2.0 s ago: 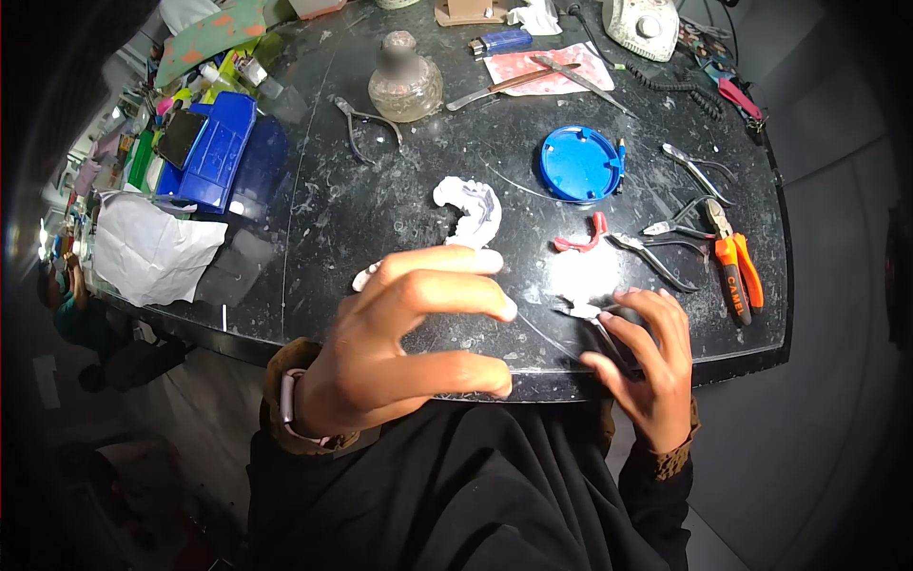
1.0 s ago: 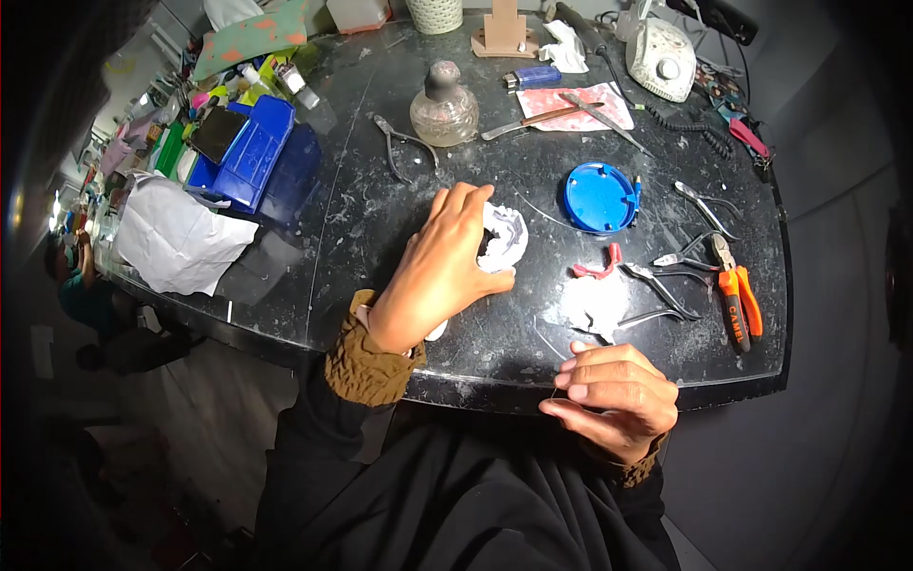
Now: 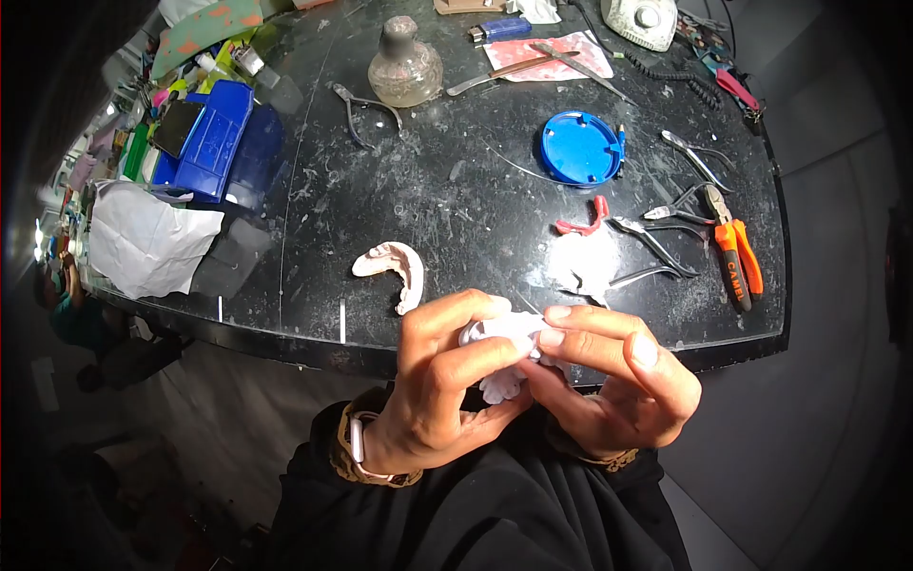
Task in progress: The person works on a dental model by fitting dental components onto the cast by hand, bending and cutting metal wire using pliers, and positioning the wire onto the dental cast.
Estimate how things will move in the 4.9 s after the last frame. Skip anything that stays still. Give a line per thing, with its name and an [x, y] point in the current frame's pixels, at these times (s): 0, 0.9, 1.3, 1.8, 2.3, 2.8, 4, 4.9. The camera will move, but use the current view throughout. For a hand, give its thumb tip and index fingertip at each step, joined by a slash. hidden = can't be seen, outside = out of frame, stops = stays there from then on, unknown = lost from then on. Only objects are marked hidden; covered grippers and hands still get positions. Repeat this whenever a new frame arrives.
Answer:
white dental cast: [505, 350] [507, 334] [505, 335] [511, 337] [524, 336] [527, 337] [522, 344] [512, 345]
left hand: [528, 363]/[515, 330] [526, 362]/[519, 323] [529, 359]/[516, 326] [545, 382]/[529, 335] [540, 364]/[519, 315] [530, 367]/[532, 310] [535, 373]/[532, 297] [547, 395]/[522, 350]
right hand: [507, 367]/[615, 332] [521, 361]/[598, 341] [521, 348]/[607, 337] [528, 363]/[631, 385] [528, 348]/[722, 348] [534, 351]/[738, 317] [541, 342]/[722, 236] [527, 373]/[552, 333]

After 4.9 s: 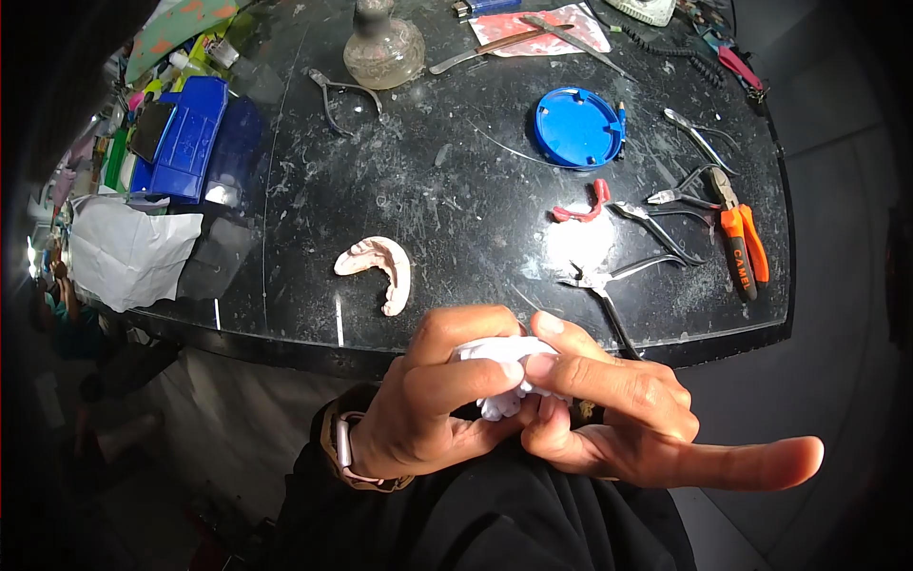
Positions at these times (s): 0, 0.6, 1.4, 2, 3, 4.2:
white dental cast: [506, 368] [515, 380] [477, 338] [460, 390] [481, 482] [503, 418]
left hand: [546, 405]/[518, 372] [543, 398]/[516, 392] [487, 357]/[480, 283] [467, 396]/[463, 292] [486, 457]/[513, 418] [512, 417]/[542, 330]
right hand: [524, 394]/[552, 352] [532, 395]/[579, 357] [497, 327]/[622, 220] [486, 363]/[627, 209] [502, 437]/[661, 310] [509, 391]/[629, 213]

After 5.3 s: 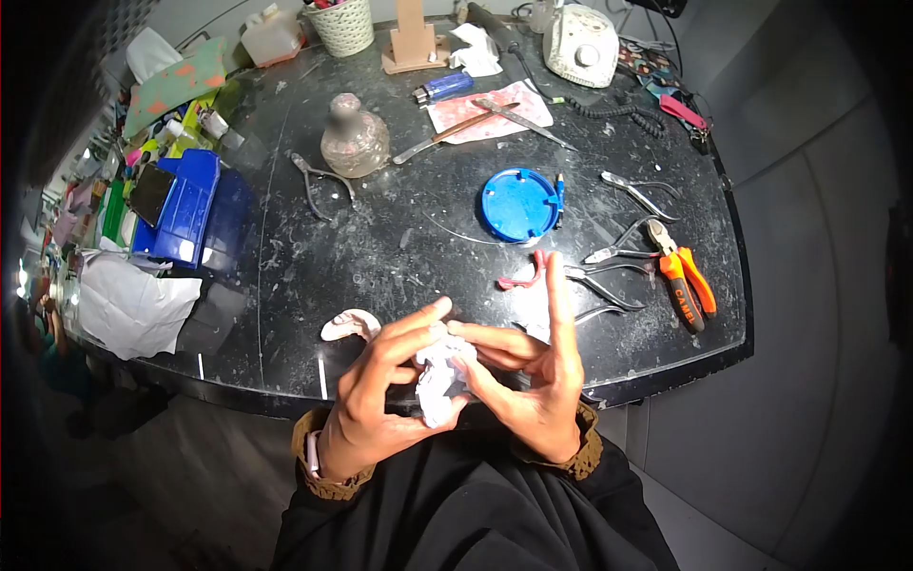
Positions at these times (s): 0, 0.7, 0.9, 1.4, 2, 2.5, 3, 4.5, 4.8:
white dental cast: [441, 374] [454, 367] [456, 367] [435, 366] [437, 377] [436, 379] [439, 375] [461, 337] [461, 337]
silver wire-bending pliers: [573, 318] [573, 318] [573, 318] [573, 318] [573, 318] [573, 318] [573, 318] [573, 318] [547, 342]
small bent metal wire: hidden hidden hidden hidden hidden hidden hidden [458, 366] [440, 365]
left hand: [464, 398]/[437, 324] [444, 381]/[445, 370] [445, 382]/[445, 373] [437, 385]/[427, 309] [439, 392]/[436, 318] [440, 396]/[436, 316] [439, 392]/[432, 315] [457, 374]/[450, 369] [436, 377]/[429, 370]
right hand: [461, 367]/[552, 257] [453, 384]/[468, 358] [455, 380]/[473, 361] [458, 356]/[481, 309] [457, 358]/[498, 284] [454, 361]/[495, 278] [456, 360]/[517, 270] [508, 380]/[537, 365] [558, 363]/[568, 353]

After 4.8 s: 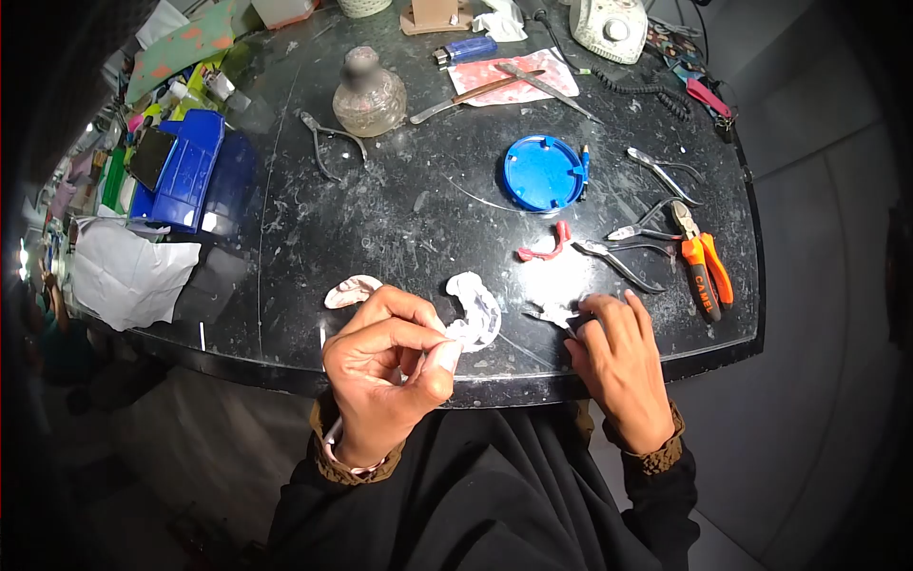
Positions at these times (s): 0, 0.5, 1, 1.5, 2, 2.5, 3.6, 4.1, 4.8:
silver wire-bending pliers: [565, 320] [552, 383] [544, 382] [531, 403] [531, 420] [542, 432] [549, 420] [545, 428] [603, 302]
small bent metal wire: [456, 340] [502, 388] [506, 388] [491, 418] [486, 441] [490, 456] [498, 431] [494, 443] [506, 381]
left hand: [452, 353]/[444, 344] [483, 382]/[475, 378] [493, 388]/[482, 386] [482, 411]/[464, 394] [476, 447]/[469, 423] [483, 462]/[476, 442] [509, 418]/[480, 416] [479, 421]/[476, 428] [477, 402]/[494, 397]
right hand: [576, 344]/[587, 333] [515, 397]/[558, 381] [523, 390]/[560, 372] [521, 416]/[547, 394] [532, 431]/[563, 402] [551, 442]/[585, 414] [568, 427]/[593, 409] [558, 436]/[586, 415] [500, 433]/[513, 402]

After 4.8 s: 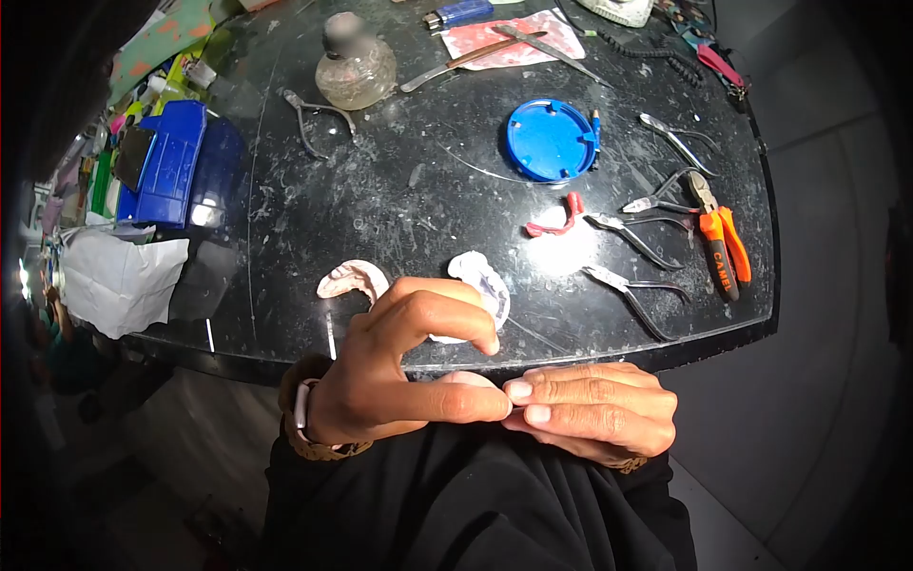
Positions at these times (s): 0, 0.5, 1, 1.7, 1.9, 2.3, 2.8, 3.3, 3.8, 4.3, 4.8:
white dental cast: [485, 290] [485, 290] [512, 340] [519, 346] [521, 346] [522, 346] [530, 351] [533, 354] [533, 361] [530, 367] [528, 358]
small bent metal wire: [517, 378] [523, 332] hidden hidden hidden hidden hidden hidden hidden hidden hidden
left hand: [485, 404]/[504, 401] [478, 345]/[477, 241] [533, 360]/[517, 285] [543, 362]/[543, 337] [540, 361]/[541, 343] [540, 363]/[539, 341] [546, 381]/[544, 352] [542, 377]/[546, 358] [547, 384]/[546, 335] [552, 380]/[549, 323] [555, 369]/[543, 309]
right hand: [511, 434]/[526, 406] [521, 351]/[571, 293] [511, 346]/[601, 296] [527, 373]/[638, 313] [522, 376]/[645, 330] [519, 372]/[685, 338] [518, 374]/[733, 336] [526, 377]/[744, 327] [535, 379]/[739, 312] [547, 369]/[734, 264] [551, 351]/[725, 250]

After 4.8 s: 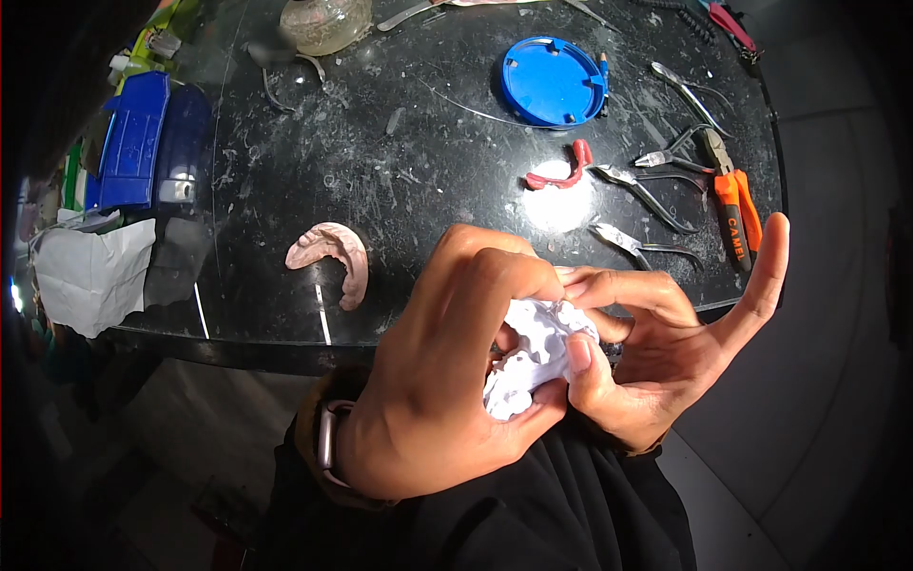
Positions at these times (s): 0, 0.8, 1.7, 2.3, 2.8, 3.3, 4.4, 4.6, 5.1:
white dental cast: [539, 348] [552, 341] [556, 366] [569, 381] [574, 380] [572, 398] [579, 378] stops
left hand: [567, 354]/[558, 284] [579, 355]/[580, 280] [578, 400]/[575, 379] [573, 405]/[582, 394] [577, 400]/[587, 392] [591, 401]/[541, 419] [574, 399]/[549, 391] [565, 405]/[568, 380] [580, 383]/[601, 372]
right hand: [566, 336]/[764, 220] [575, 338]/[788, 242] [564, 394]/[601, 371] [563, 414]/[689, 350] [545, 412]/[716, 322] [559, 427]/[658, 371] [553, 407]/[665, 360] [577, 423]/[654, 371] [585, 458]/[723, 386]

